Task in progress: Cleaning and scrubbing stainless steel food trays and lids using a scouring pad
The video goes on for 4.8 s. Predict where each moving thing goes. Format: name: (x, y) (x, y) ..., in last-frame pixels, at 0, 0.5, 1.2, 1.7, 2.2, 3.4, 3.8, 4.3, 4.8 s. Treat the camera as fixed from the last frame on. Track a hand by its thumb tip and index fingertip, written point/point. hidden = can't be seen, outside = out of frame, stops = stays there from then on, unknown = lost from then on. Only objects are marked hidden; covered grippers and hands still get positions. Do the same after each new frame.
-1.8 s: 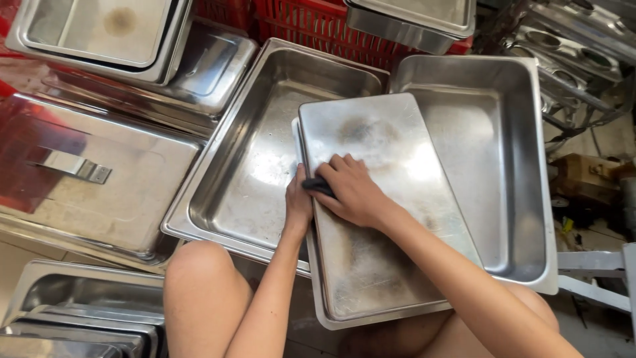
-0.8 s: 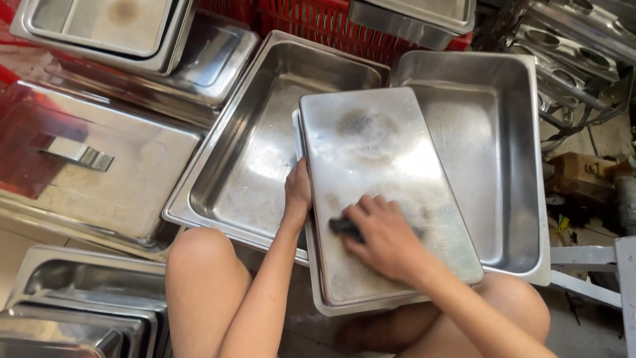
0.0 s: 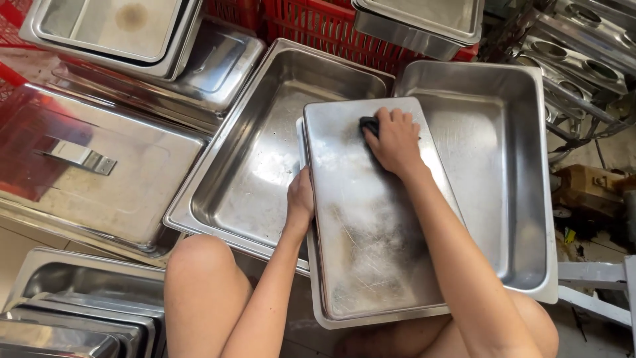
steel tray with two dark scorch marks: (388, 206) (387, 205) (391, 205) (385, 209) (383, 213) (387, 197) (359, 80) (450, 212) (399, 196)
black scouring pad: (371, 126) (375, 154) (391, 139) (377, 160) (394, 169) (470, 163) (584, 137) hidden hidden
left hand: (307, 168)/(320, 174) (306, 166)/(319, 173) (309, 165)/(321, 169) (309, 171)/(321, 173) (308, 171)/(320, 172) (307, 157)/(319, 159) (264, 171)/(299, 160) (450, 301)/(391, 267) (321, 277)/(325, 223)
right hand: (365, 136)/(378, 124) (373, 164)/(381, 146) (389, 150)/(399, 133) (373, 172)/(383, 153) (390, 181)/(403, 164) (460, 157)/(459, 181) (546, 127)/(579, 108) outside/(607, 214) (561, 267)/(545, 248)

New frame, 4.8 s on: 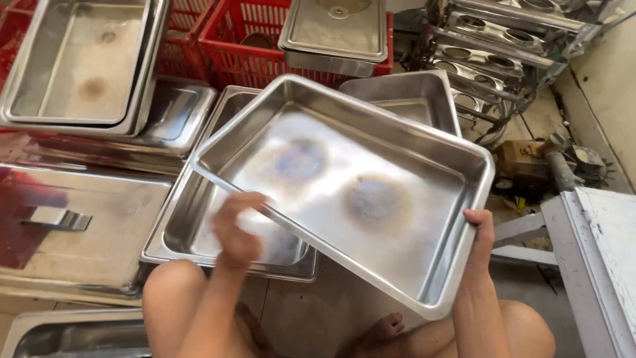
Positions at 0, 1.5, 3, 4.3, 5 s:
steel tray with two dark scorch marks: (343, 187) (332, 206) outside outside outside
black scouring pad: hidden (448, 185) hidden outside outside
left hand: (259, 244)/(264, 208) (223, 194)/(212, 192) outside outside outside
right hand: (470, 214)/(467, 206) (429, 204)/(440, 184) outside outside outside

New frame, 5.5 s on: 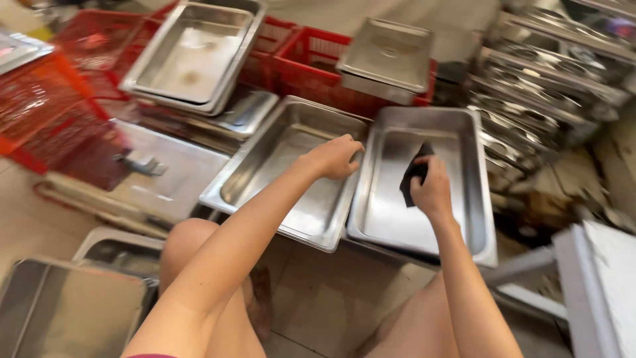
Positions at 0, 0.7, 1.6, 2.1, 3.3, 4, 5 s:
steel tray with a small brown stain: (194, 57) (194, 57) (214, 53) (212, 46) (267, 69) (289, 91) (352, 144)
black scouring pad: (415, 174) (316, 151) (322, 141) (318, 138) (294, 138) (319, 160) (390, 234)
left hand: (355, 163)/(359, 152) (240, 118)/(235, 118) (222, 99)/(217, 99) (219, 87)/(212, 81) (295, 138)/(291, 121) (319, 165)/(312, 145) (308, 169)/(278, 161)
right hand: (419, 179)/(417, 161) (320, 164)/(316, 155) (329, 156)/(324, 148) (316, 137)/(320, 129) (284, 112)/(287, 116) (320, 129)/(318, 131) (388, 183)/(386, 208)

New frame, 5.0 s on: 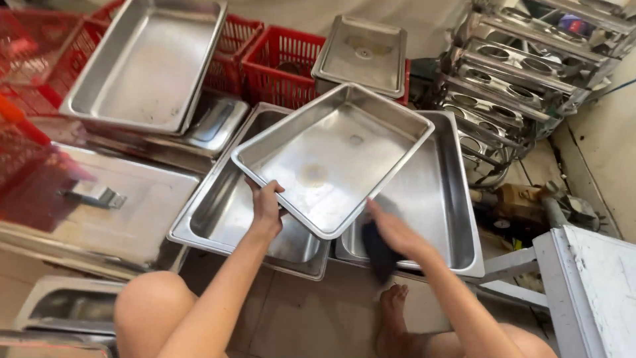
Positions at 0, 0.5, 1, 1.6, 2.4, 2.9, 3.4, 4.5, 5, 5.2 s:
steel tray with a small brown stain: (333, 157) (331, 185) (339, 186) (343, 186) (355, 228) (353, 218) (352, 223) (353, 213) (350, 212) (355, 211)
black scouring pad: (380, 249) (353, 176) (321, 205) (347, 158) (329, 189) (336, 168) (363, 170) (322, 181) (346, 158) (317, 180)
left hand: (283, 186)/(246, 176) (274, 206)/(243, 192) (285, 210)/(249, 190) (308, 216)/(263, 190) (341, 315)/(341, 319) (342, 300)/(346, 296) (350, 309)/(356, 313) (341, 292)/(346, 292) (337, 295)/(343, 299) (342, 293)/(349, 294)
right hand: (373, 195)/(370, 218) (356, 183)/(355, 162) (327, 215)/(321, 193) (336, 165)/(350, 153) (324, 213)/(321, 194) (318, 184)/(324, 166) (347, 169)/(354, 165) (312, 190)/(315, 182) (340, 160)/(343, 152) (317, 187)/(316, 181)

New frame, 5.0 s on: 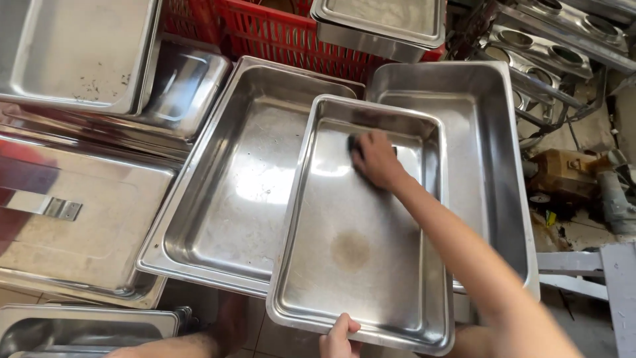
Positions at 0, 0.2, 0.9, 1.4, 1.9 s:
steel tray with a small brown stain: (366, 219) (372, 217) (371, 218) (369, 207) (371, 204)
black scouring pad: (364, 151) (325, 183) (383, 185) stops
left hand: (348, 324)/(355, 330) (354, 323)/(362, 325) (353, 318)/(363, 318) (344, 314)/(331, 298) (291, 312)/(284, 302)
right hand: (355, 154)/(360, 141) (325, 194)/(323, 185) (363, 194)/(366, 182) (354, 179)/(360, 173) (350, 182)/(356, 169)

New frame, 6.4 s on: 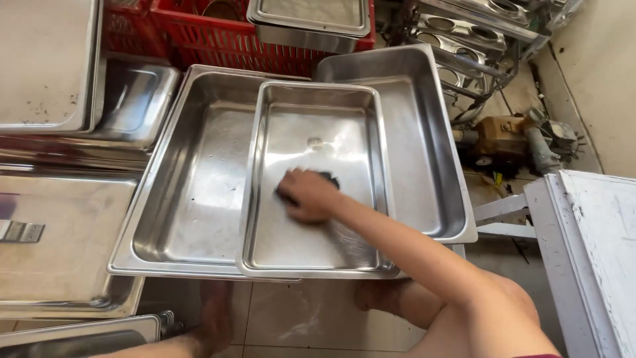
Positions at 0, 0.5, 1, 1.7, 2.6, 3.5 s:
black scouring pad: (306, 188) (321, 198) (328, 186) (304, 122) (324, 158) (306, 227)
right hand: (294, 202)/(292, 193) (304, 212)/(300, 199) (303, 192)/(310, 184) (291, 124)/(298, 111) (300, 169)/(301, 160) (286, 239)/(288, 228)

